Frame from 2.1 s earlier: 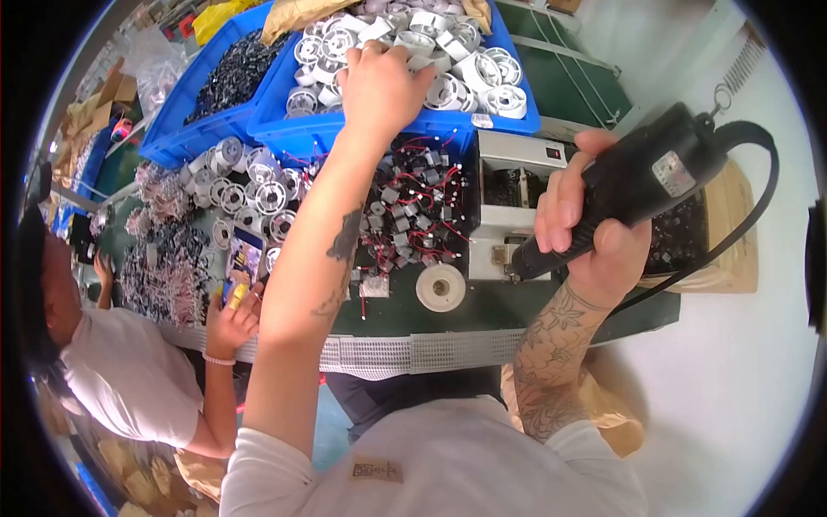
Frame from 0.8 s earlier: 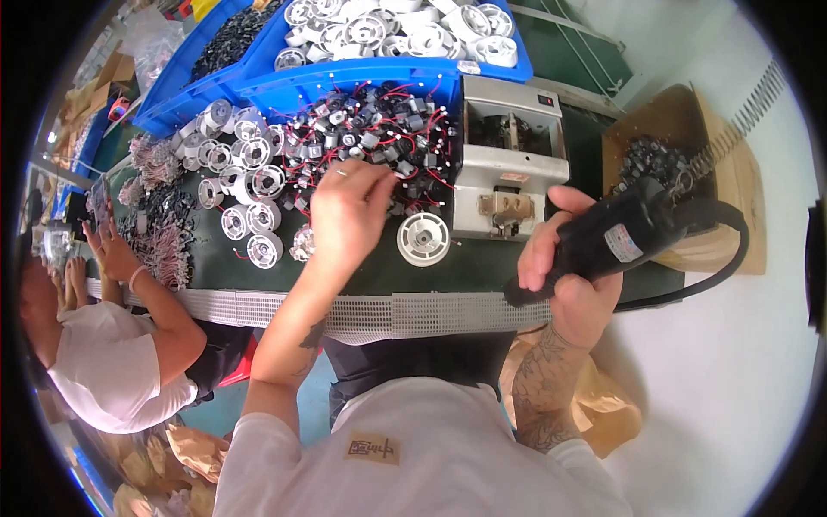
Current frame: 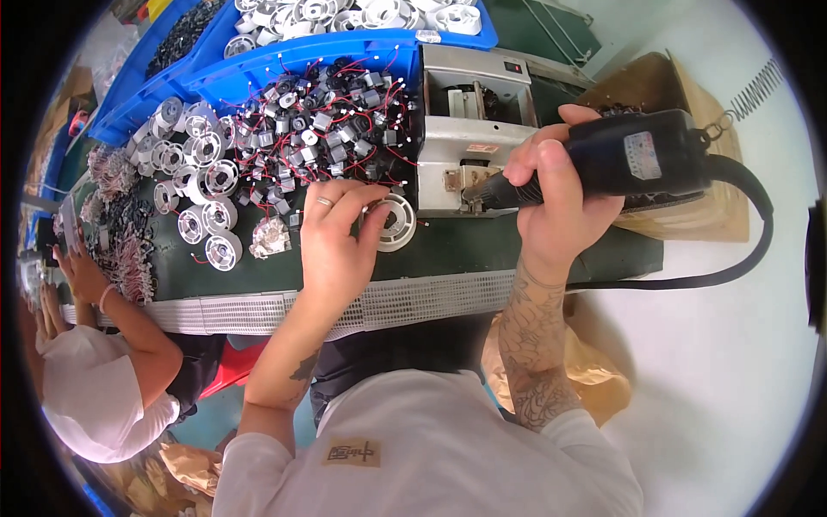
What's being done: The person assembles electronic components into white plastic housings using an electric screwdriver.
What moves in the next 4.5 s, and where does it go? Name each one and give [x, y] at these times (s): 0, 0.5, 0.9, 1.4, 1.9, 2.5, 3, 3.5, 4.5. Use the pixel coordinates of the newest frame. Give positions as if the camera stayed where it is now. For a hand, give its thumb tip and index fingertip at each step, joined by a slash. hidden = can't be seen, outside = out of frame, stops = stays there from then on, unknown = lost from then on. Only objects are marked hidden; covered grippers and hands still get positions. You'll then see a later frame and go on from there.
black electric screwdriver: [607, 160] [587, 158] [533, 148] [512, 147] [486, 158] [577, 147] [519, 128] [560, 145] [551, 145]
round white plastic housing: [389, 221] [387, 224] [391, 222] [394, 223] [396, 223] [289, 189] hidden hidden hidden
round white plastic housing: hidden hidden hidden hidden hidden hidden hidden [334, 132] [389, 225]
small motor with red wires: [375, 215] [385, 222] [388, 221] [392, 222] [394, 222] [284, 189] hidden hidden hidden
left hand: [384, 208]/[383, 193] [385, 214]/[382, 197] [390, 215]/[388, 197] [394, 220]/[390, 198] [395, 220]/[389, 197] [263, 189]/[267, 188] [232, 35]/[241, 16] [318, 123]/[310, 108] [284, 245]/[301, 218]
right hand: [536, 147]/[565, 108] [514, 162]/[540, 111] [473, 174]/[457, 71] [440, 170]/[442, 86] [416, 191]/[416, 106] [623, 181]/[554, 82] [542, 188]/[457, 124] [595, 204]/[507, 117] [598, 211]/[494, 115]

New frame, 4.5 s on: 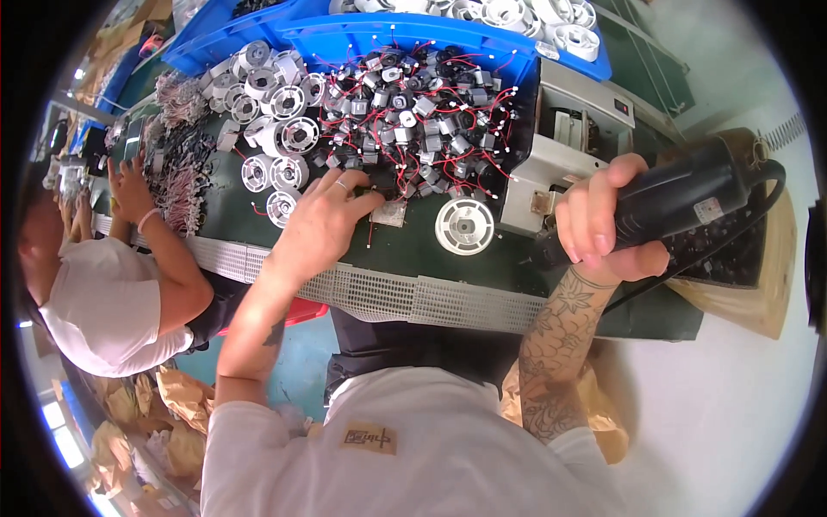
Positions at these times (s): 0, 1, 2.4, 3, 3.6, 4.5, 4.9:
black electric screwdriver: [653, 206] [684, 231] [692, 231] [657, 203] [634, 200] [647, 230] [634, 209]
round white plastic housing: [464, 226] [467, 223] [466, 223] [469, 225] [468, 226] [476, 227] [246, 55]
small motor with red wires: [382, 191] [468, 221] [468, 221] [468, 221] [467, 223] [468, 223] hidden
left hand: [352, 216]/[377, 194] [472, 230]/[470, 207] [458, 214]/[453, 208] [453, 217]/[456, 203] [465, 220]/[462, 194] [467, 225]/[468, 213] [245, 37]/[234, 32]
right hand: [673, 281]/[610, 159] [632, 212]/[660, 168] [668, 264]/[638, 143] [652, 248]/[597, 113] [613, 239]/[582, 107] [665, 312]/[647, 152] [627, 265]/[587, 163]

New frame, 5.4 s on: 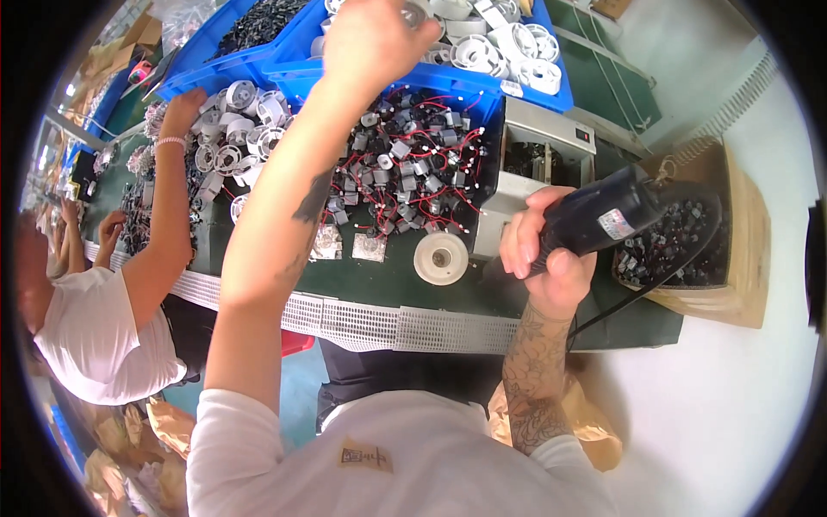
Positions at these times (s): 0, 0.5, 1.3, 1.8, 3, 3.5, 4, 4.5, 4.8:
black electric screwdriver: [584, 222] [605, 237] [593, 253] [601, 235] [626, 258] [645, 257] [635, 251] stops
round white plastic housing: [411, 17] [443, 254] [440, 266] [440, 266] [440, 266] [446, 258] stops
small motor with red wires: hidden hidden hidden [443, 238] hidden [445, 257] stops
left hand: [443, 26]/outside [445, 273]/[446, 224] [426, 157]/[420, 152] [450, 232]/[448, 220] [467, 256]/[461, 245] [457, 250]/[442, 234] [444, 256]/[439, 233] stops
right hand: [562, 259]/[532, 191] [590, 282]/[552, 199] [604, 277]/[575, 201] [597, 277]/[567, 188] [626, 295]/[609, 188] [610, 262]/[632, 193] [606, 255]/[614, 184] [597, 247]/[617, 188] [609, 254]/[615, 185]

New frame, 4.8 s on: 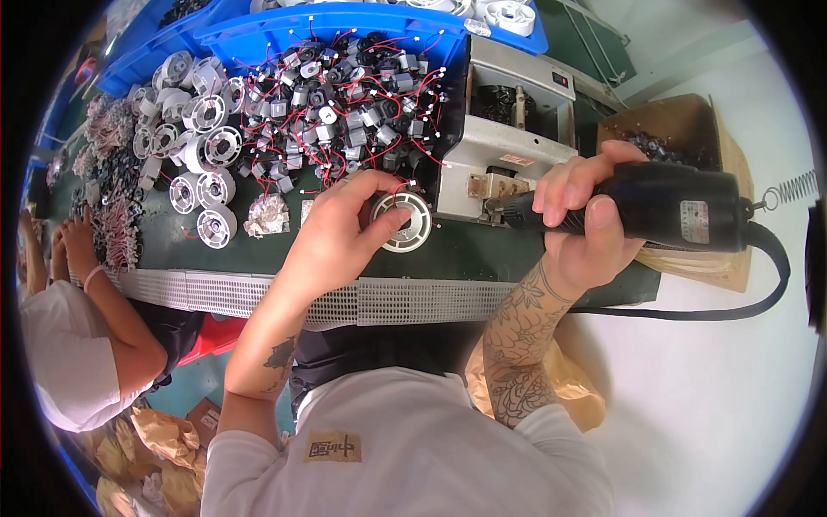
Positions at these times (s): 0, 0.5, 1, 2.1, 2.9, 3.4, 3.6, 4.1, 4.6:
black electric screwdriver: [640, 207] [636, 208] [637, 204] [621, 228] [505, 212] [623, 216] [595, 200] [567, 170] [595, 177]
round white plastic housing: [401, 221] [400, 222] [399, 221] [400, 218] [396, 220] [355, 206] [180, 106] hidden hidden
round white plastic housing: hidden hidden hidden hidden hidden hidden hidden outside [404, 205]
small motor with red wires: [401, 220] [400, 220] [399, 220] [403, 217] [407, 219] [368, 204] [182, 105] hidden hidden
left hand: [397, 214]/[391, 191] [397, 213]/[393, 191] [401, 214]/[395, 195] [405, 215]/[407, 190] [413, 215]/[414, 193] [347, 191]/[344, 180] [176, 98]/[171, 97] outside [396, 180]/[380, 168]
right hand: [606, 209]/[607, 129] [600, 212]/[598, 132] [594, 199]/[612, 131] [608, 290]/[590, 140] [442, 257]/[437, 110] [653, 265]/[634, 144] [591, 237]/[574, 135] [512, 191]/[521, 125] [533, 195]/[542, 127]

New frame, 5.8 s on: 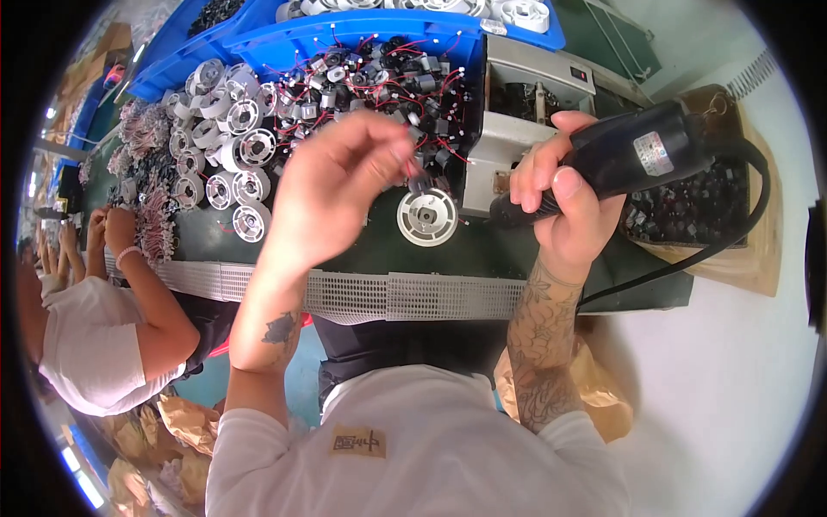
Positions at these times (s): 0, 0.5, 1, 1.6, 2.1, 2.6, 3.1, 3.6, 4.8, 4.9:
black electric screwdriver: [610, 158] [662, 201] [657, 200] [595, 171] [553, 176] [635, 195] [580, 170] [598, 177] [619, 174] [621, 176]
round white plastic housing: [426, 216] [429, 216] [428, 217] [431, 217] [427, 217] [268, 132] hidden hidden hidden hidden
round white plastic housing: hidden hidden hidden hidden hidden hidden hidden [442, 81] [431, 216] [429, 213]
small motor with red wires: [419, 182] [429, 214] [428, 216] [433, 216] [430, 216] [271, 131] hidden hidden hidden hidden
left hand: [400, 147]/[406, 142] [437, 206]/[436, 182] [428, 213]/[421, 196] [437, 215]/[434, 191] [432, 211]/[435, 185] [257, 122]/[255, 118] outside [427, 87]/[412, 56] [438, 239]/[440, 181] [434, 247]/[442, 187]
right hand: [560, 173]/[557, 112] [618, 205]/[623, 130] [592, 187]/[621, 131] [516, 206]/[517, 84] [467, 209]/[475, 108] [641, 229]/[616, 124] [560, 191]/[547, 122] [590, 197]/[564, 121] [582, 206]/[571, 123] [583, 209]/[573, 125]

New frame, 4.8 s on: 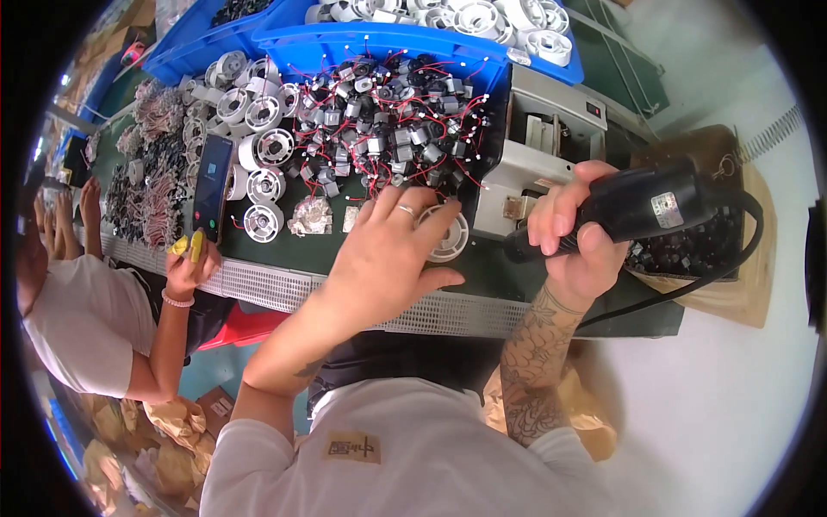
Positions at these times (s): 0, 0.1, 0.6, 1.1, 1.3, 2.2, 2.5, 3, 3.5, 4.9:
black electric screwdriver: [623, 208] [625, 210] [618, 214] [646, 224] [664, 242] [632, 238] [586, 207] [552, 184] [545, 219] [591, 191]
left hand: [445, 256]/[452, 199] [440, 263]/[453, 206] [458, 131]/[453, 123] [447, 223]/[444, 213] [435, 223]/[437, 205] [447, 224]/[447, 206] [447, 228]/[446, 210] [446, 233]/[448, 214] [451, 231]/[449, 213] outside
right hand: [587, 235]/[583, 157] [588, 238]/[585, 159] [599, 231]/[591, 157] [622, 244]/[615, 162] [632, 246]/[642, 172] [606, 277]/[588, 135] [524, 236]/[528, 119] [450, 229]/[457, 127] [471, 249]/[478, 150] [552, 211]/[548, 148]

